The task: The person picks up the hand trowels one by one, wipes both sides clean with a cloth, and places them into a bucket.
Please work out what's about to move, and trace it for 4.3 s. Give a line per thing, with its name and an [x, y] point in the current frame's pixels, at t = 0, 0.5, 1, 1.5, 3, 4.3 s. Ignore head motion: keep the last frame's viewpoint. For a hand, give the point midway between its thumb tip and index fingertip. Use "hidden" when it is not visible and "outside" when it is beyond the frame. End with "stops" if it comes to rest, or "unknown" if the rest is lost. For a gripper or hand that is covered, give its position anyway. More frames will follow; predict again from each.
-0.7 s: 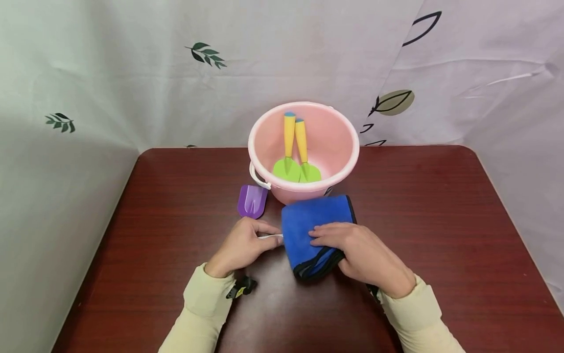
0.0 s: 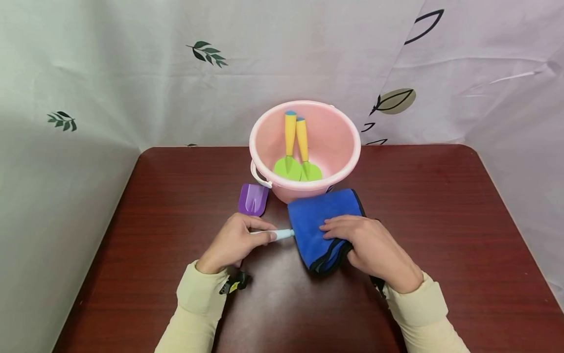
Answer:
folded blue cloth with black trim: [327, 228] [333, 224] [342, 221] [338, 220] [328, 227] [358, 209]
left hand: [272, 236] [264, 234] [260, 239] [274, 242] [271, 236] [263, 228]
right hand: [336, 240] [345, 234] [358, 220] [355, 218] [341, 234] [378, 198]

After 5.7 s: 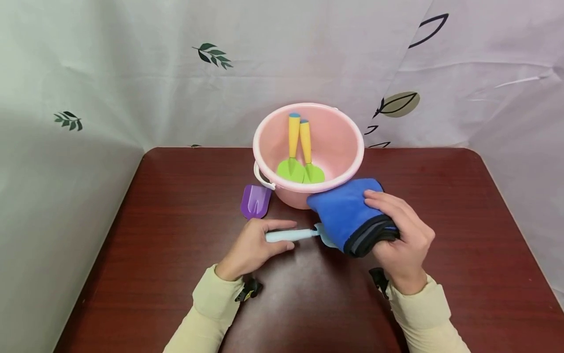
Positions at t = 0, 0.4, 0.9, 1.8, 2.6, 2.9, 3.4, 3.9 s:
light blue hand trowel: [310, 233] [290, 231] [287, 230] [290, 223] [292, 225] [299, 229] [286, 232] [283, 231]
folded blue cloth with black trim: [354, 216] [328, 229] [324, 233] [331, 229] [348, 221] [346, 219] [325, 231] [320, 233]
left hand: [291, 237] [289, 234] [286, 232] [271, 230] [268, 233] [275, 237] [284, 239] [281, 240]
right hand: [372, 207] [339, 230] [330, 243] [346, 233] [366, 217] [356, 214] [342, 235] [335, 245]

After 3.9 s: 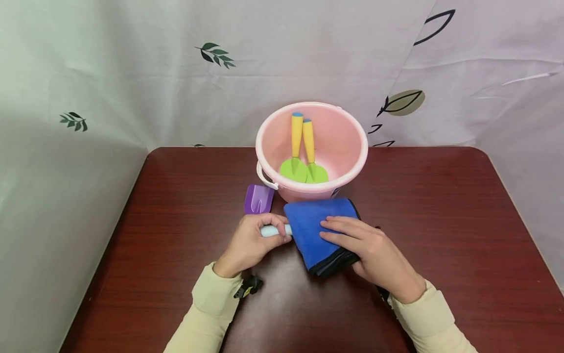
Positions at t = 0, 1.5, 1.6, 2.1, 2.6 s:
light blue hand trowel: [286, 230] [285, 222] [281, 221] [272, 219] [260, 209]
folded blue cloth with black trim: [323, 233] [341, 230] [343, 229] [353, 227] [357, 227]
left hand: [284, 240] [254, 234] [252, 233] [239, 231] [222, 218]
right hand: [338, 245] [356, 235] [358, 234] [370, 228] [372, 227]

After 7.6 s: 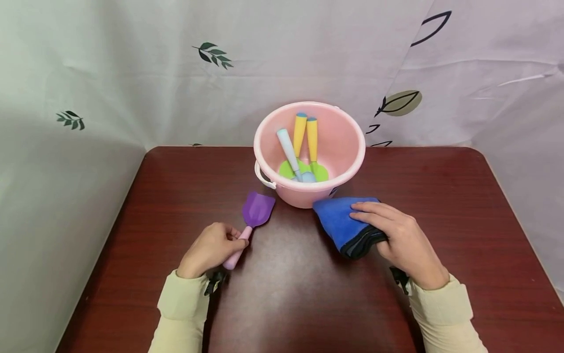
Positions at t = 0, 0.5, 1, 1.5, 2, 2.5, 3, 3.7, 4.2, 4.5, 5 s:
purple trowel with pink handle: [248, 228] [267, 240] [278, 246] [296, 242] [291, 242] [287, 239] [292, 237] [286, 231] [291, 233] [299, 235] [290, 237]
folded blue cloth with black trim: [352, 226] [349, 226] [341, 228] [334, 231] [327, 233] [324, 235] [329, 232] [344, 225] [346, 222] [339, 226] [326, 234]
left hand: [237, 247] [248, 260] [260, 263] [280, 256] [289, 248] [286, 242] [281, 242] [264, 235] [268, 238] [278, 240] [283, 240]
right hand: [369, 224] [366, 227] [358, 229] [356, 235] [346, 241] [338, 248] [343, 244] [360, 233] [368, 222] [358, 225] [339, 245]

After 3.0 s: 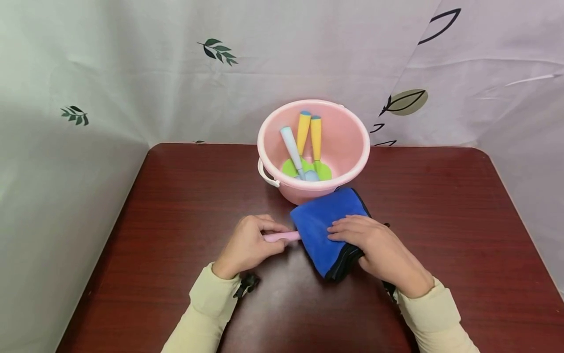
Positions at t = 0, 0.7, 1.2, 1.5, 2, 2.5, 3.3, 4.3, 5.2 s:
purple trowel with pink handle: [295, 235] [289, 230] [294, 231] [303, 234] [293, 236] [292, 234] [294, 230] [287, 225] [302, 228]
folded blue cloth with black trim: [332, 231] [347, 224] [350, 221] [343, 225] [330, 234] [328, 234] [343, 224] [365, 218] [378, 211]
left hand: [284, 240] [267, 234] [270, 236] [281, 239] [286, 238] [283, 237] [271, 234] [264, 232] [282, 235]
right hand: [346, 244] [364, 233] [372, 222] [362, 225] [342, 245] [340, 244] [356, 229] [387, 212] [400, 200]

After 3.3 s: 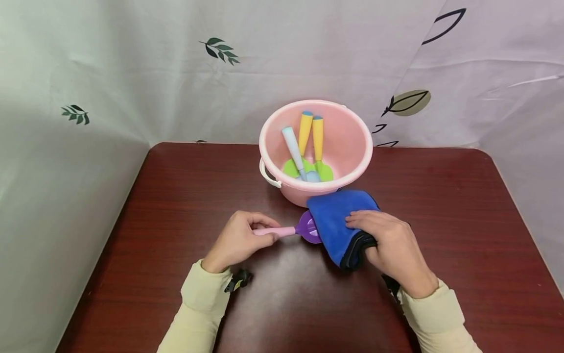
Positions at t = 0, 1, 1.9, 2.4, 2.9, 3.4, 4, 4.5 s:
purple trowel with pink handle: [295, 230] [288, 226] [304, 229] [312, 231] [300, 231] [297, 230] [301, 227] [300, 220]
folded blue cloth with black trim: [345, 226] [368, 220] [381, 212] [369, 221] [341, 236] [335, 236] [339, 232] [345, 229]
left hand: [272, 234] [265, 233] [283, 235] [292, 241] [294, 238] [295, 236] [291, 232] [281, 228]
right hand: [358, 230] [390, 213] [403, 202] [388, 210] [359, 232] [346, 247] [352, 240] [362, 234]

